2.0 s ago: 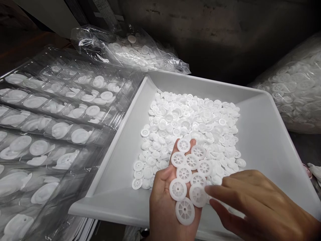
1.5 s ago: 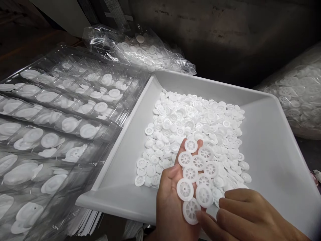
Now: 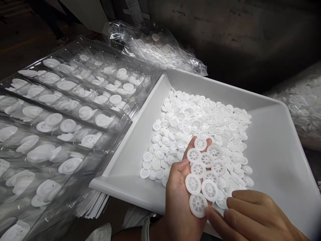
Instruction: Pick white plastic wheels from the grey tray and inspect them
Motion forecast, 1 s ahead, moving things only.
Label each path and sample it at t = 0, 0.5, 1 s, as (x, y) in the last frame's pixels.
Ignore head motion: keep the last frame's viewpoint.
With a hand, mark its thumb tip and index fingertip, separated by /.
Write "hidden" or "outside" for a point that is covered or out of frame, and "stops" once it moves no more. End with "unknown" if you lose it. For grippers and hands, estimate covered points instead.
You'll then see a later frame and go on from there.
white plastic wheel: (199, 205) (198, 205) (277, 232)
right hand: (223, 210)/(208, 213) (226, 220)/(207, 211) (276, 231)/(261, 227)

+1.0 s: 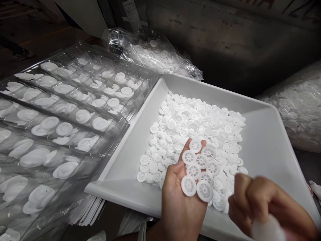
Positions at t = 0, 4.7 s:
handful of white plastic wheels: (200, 170) (241, 181)
right hand: (266, 228)/(254, 226) (245, 160)/(230, 134)

